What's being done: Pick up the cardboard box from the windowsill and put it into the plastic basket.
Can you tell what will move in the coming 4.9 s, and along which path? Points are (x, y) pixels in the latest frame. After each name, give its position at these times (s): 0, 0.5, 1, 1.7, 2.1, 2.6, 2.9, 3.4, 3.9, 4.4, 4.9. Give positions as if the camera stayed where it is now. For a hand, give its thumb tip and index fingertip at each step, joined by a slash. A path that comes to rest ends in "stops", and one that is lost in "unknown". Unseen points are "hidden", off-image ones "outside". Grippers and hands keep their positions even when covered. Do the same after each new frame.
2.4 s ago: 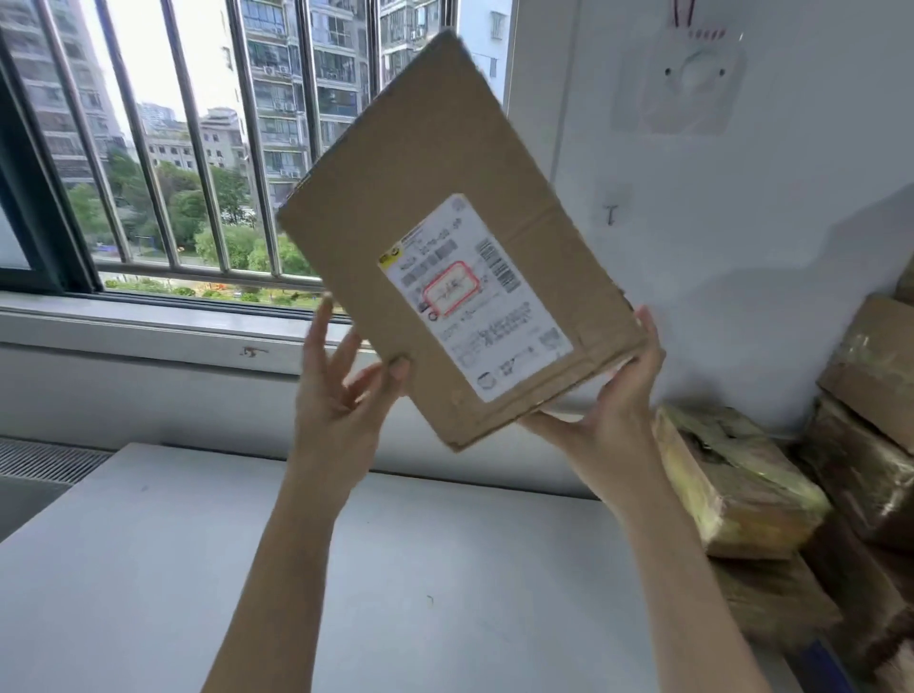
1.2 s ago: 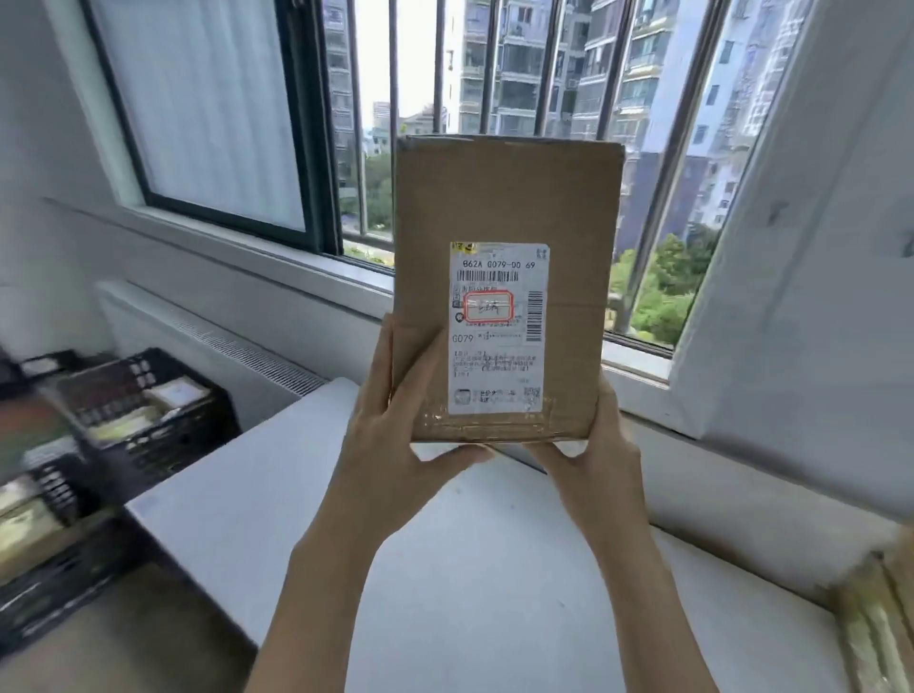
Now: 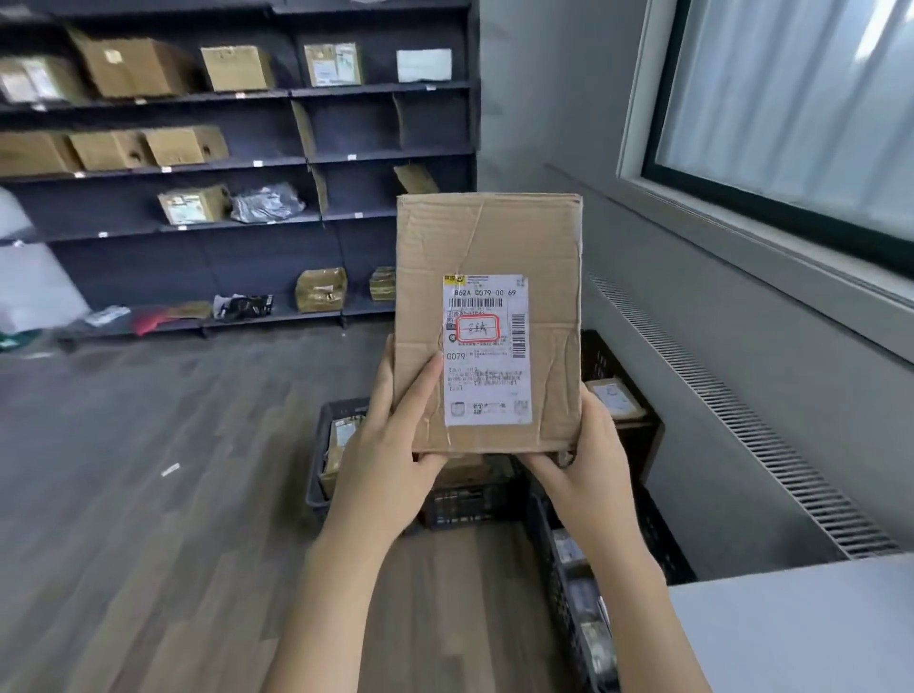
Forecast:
plain cardboard box with white label: (488, 323) (431, 281) (441, 255) (458, 302) (449, 362) (453, 383) (446, 387) (444, 380) (444, 389) stops
left hand: (449, 450)/(433, 346) (420, 347)/(405, 294) (428, 293)/(421, 261) (454, 330)/(446, 308) (438, 386)/(436, 367) (420, 392)/(439, 382) (444, 407)/(435, 395) (422, 412)/(433, 386) (430, 421)/(434, 398) stops
right hand: (511, 442)/(555, 371) (453, 339)/(471, 296) (455, 295)/(472, 265) (471, 328)/(485, 318) (464, 391)/(472, 386) (443, 416)/(451, 410) (470, 416)/(472, 399) (468, 401)/(458, 380) (456, 408)/(457, 388) (461, 408)/(462, 395) (468, 406)/(465, 396)

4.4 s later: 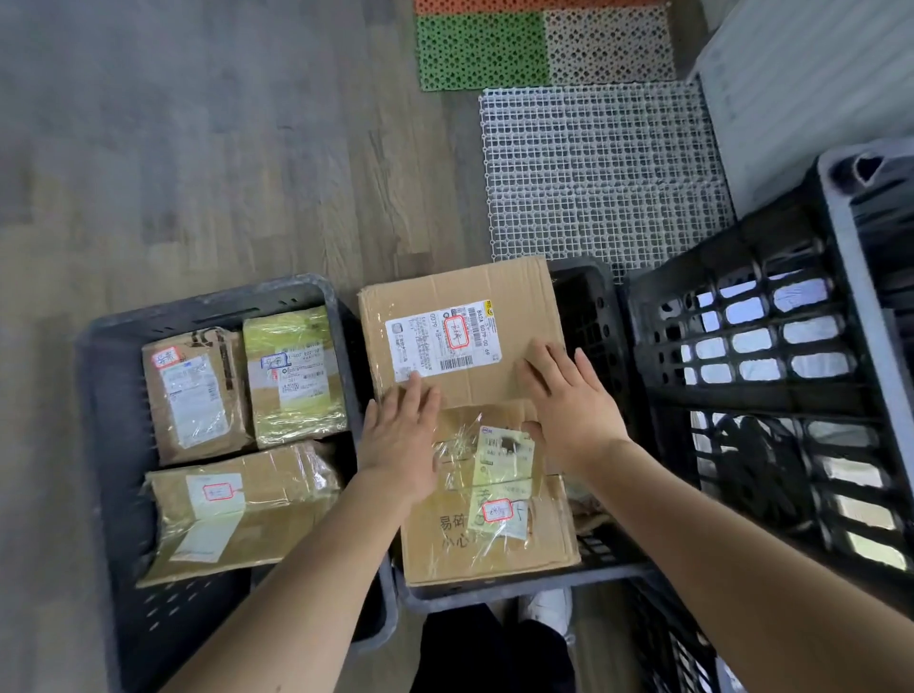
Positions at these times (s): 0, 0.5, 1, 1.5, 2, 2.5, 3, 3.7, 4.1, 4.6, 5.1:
left hand: (433, 449)/(433, 373) (431, 454)/(441, 384) (571, 261)/(570, 98) unknown
right hand: (520, 408)/(520, 344) (554, 426)/(538, 365) outside unknown

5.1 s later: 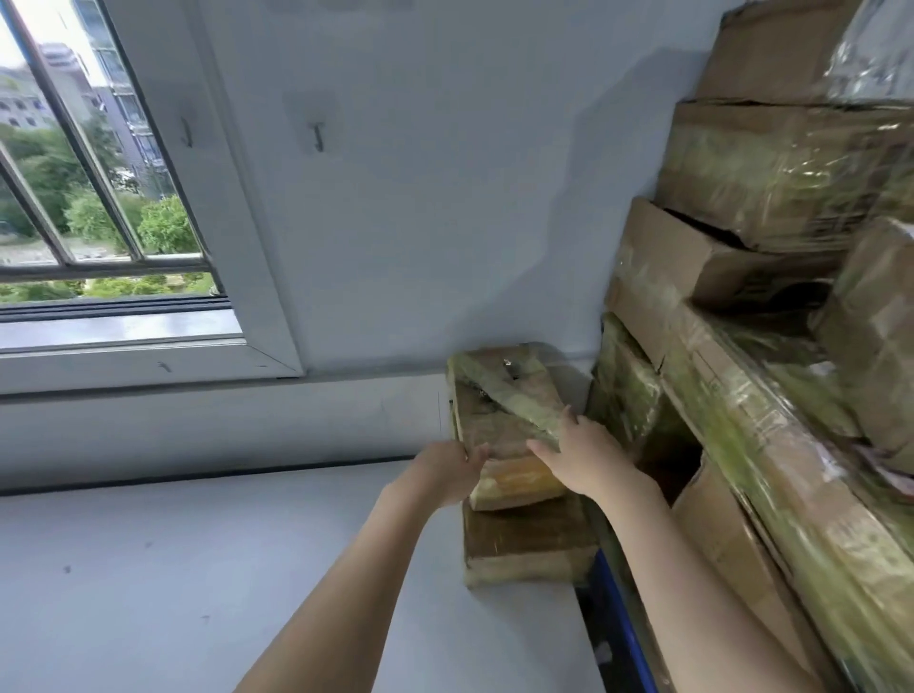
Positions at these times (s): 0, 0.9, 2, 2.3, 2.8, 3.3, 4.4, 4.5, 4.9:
small crumpled taped box with black mark: (507, 421) (306, 351) (177, 392) (197, 367) (197, 388) (189, 465) outside outside hidden
left hand: (486, 441)/(463, 463) (113, 520)/(139, 442) (9, 612)/outside (26, 563)/outside (20, 590)/outside outside outside unknown
right hand: (529, 433)/(570, 397) (294, 458)/(307, 433) (298, 465)/(183, 420) (290, 464)/(205, 409) (290, 442)/(229, 401) (209, 511)/(254, 371) outside outside unknown

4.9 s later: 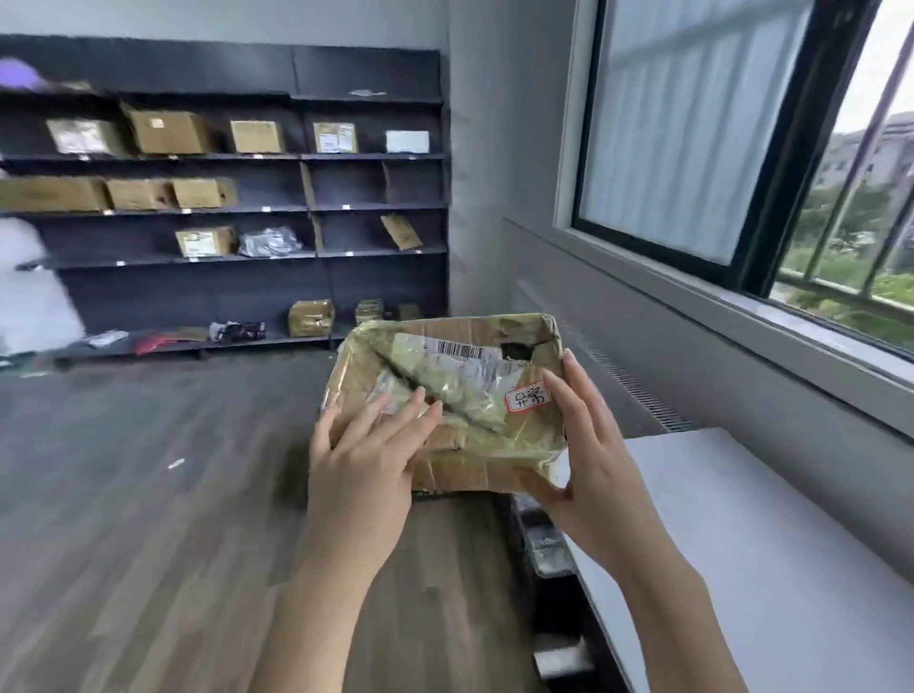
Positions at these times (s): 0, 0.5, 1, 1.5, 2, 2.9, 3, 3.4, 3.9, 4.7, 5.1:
small crumpled taped box with black mark: (446, 403) (348, 358) (301, 338) (302, 286) (338, 317) (351, 404) stops
left hand: (403, 471)/(439, 411) (339, 405)/(348, 368) (294, 369)/(303, 344) (286, 301)/(280, 274) (326, 323)/(324, 311) (339, 412)/(340, 398) (338, 416)/(340, 403) (335, 421)/(342, 405) (335, 417)/(336, 405) (332, 425)/(335, 408) (321, 376)/(323, 367)
right hand: (511, 472)/(538, 372) (398, 378)/(380, 324) (339, 348)/(314, 321) (335, 303)/(315, 283) (360, 335)/(352, 320) (371, 421)/(363, 408) (370, 422)/(362, 410) (368, 422)/(361, 411) (366, 410)/(362, 399) (368, 414)/(366, 403) (361, 370)/(363, 359)

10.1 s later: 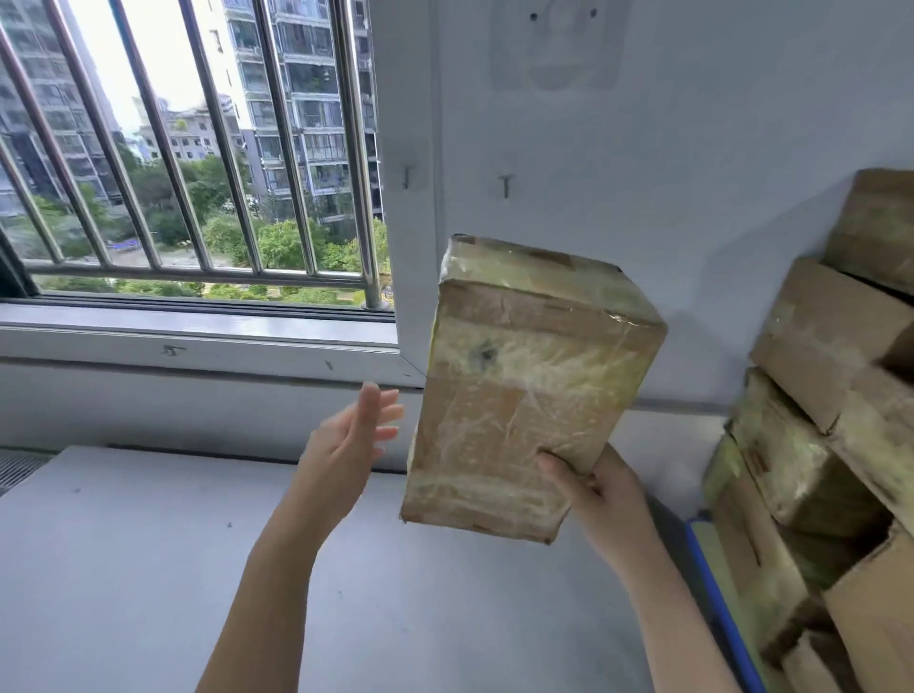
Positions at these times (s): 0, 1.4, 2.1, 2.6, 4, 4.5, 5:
long cardboard box wrapped in yellowish tape: (521, 393) (482, 388) (497, 404) (503, 424) (481, 301) (519, 287) (114, 339)
left hand: (375, 388)/(409, 391) (378, 484)/(394, 431) (402, 469)/(395, 418) (340, 381)/(441, 355) (444, 426)/(429, 371) (447, 431)/(462, 366) outside
right hand: (540, 457)/(545, 445) (516, 523)/(548, 371) (576, 402)/(614, 357) (532, 442)/(528, 400) (522, 465)/(530, 386) (518, 459)/(510, 381) (119, 537)/(150, 430)

